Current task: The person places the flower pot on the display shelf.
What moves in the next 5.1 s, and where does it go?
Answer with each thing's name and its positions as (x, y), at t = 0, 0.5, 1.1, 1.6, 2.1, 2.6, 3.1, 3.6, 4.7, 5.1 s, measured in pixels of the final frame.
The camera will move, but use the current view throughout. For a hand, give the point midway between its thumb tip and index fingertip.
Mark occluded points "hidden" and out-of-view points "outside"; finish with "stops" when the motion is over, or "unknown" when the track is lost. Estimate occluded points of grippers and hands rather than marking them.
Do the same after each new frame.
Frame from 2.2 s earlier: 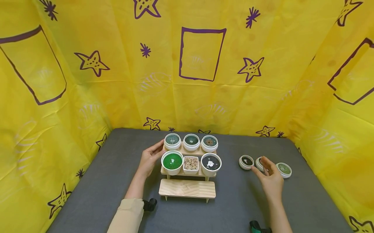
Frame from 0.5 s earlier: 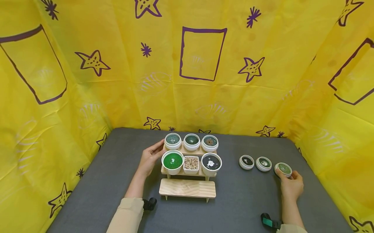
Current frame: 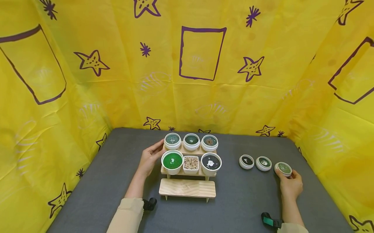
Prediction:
white pot with light green filling: (283, 170) (283, 170) (283, 169) (286, 170) (287, 164) (281, 154) (268, 144) (247, 144) (193, 168) (174, 188)
right hand: (286, 171) (286, 171) (286, 171) (289, 171) (290, 166) (283, 155) (270, 146) (250, 145) (193, 171) (172, 190)

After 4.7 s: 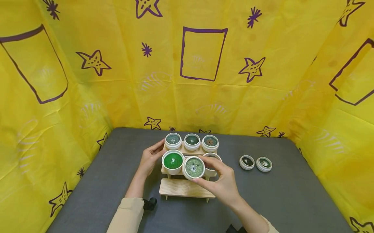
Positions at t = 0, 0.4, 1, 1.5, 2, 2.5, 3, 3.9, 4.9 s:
white pot with light green filling: (193, 168) (174, 188) (172, 188) (171, 187) stops
right hand: (193, 171) (173, 190) (170, 191) (168, 190) (168, 189) (169, 188) (173, 188) (198, 175) (254, 141)

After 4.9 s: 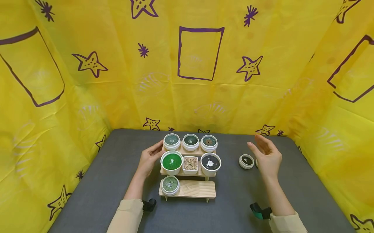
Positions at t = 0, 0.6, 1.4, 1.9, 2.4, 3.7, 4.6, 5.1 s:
white pot with dark green filling: (257, 163) (257, 163) (263, 163) (263, 163) (264, 163) (255, 146) (239, 146) (223, 154)
right hand: (252, 140) (269, 147) (269, 160) (266, 162) (265, 163) (258, 146) (241, 146) (225, 155)

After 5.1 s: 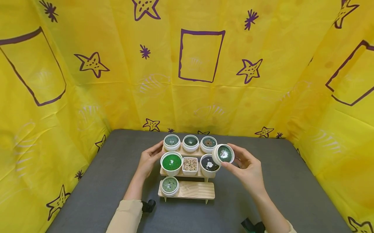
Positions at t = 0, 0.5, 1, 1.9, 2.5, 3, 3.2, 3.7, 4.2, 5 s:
white pot with dark green filling: (223, 155) (204, 170) (196, 184) (192, 189) (190, 187) stops
right hand: (224, 156) (203, 172) (195, 185) (189, 192) (188, 190) (186, 190) (187, 190) (192, 190) (204, 182) (233, 156)

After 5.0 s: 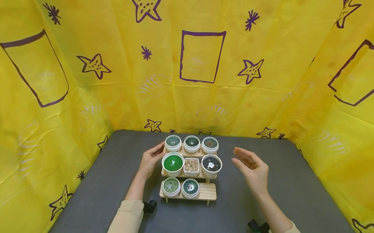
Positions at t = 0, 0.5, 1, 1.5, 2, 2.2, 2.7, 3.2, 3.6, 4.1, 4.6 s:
right hand: (234, 157) (247, 150) (251, 151) (252, 156) (251, 162) (250, 163) (249, 164) (248, 165) (248, 164) (248, 164) (247, 161)

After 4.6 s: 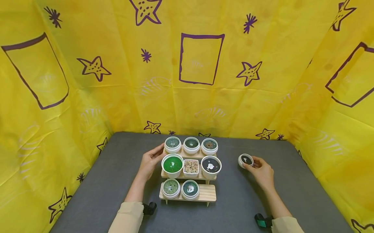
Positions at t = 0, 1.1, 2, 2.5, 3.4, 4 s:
white pot with black filling: (245, 161) (238, 151) (223, 174) (217, 190) (213, 192) (212, 191)
right hand: (247, 162) (240, 152) (225, 177) (217, 192) (212, 194) (212, 192)

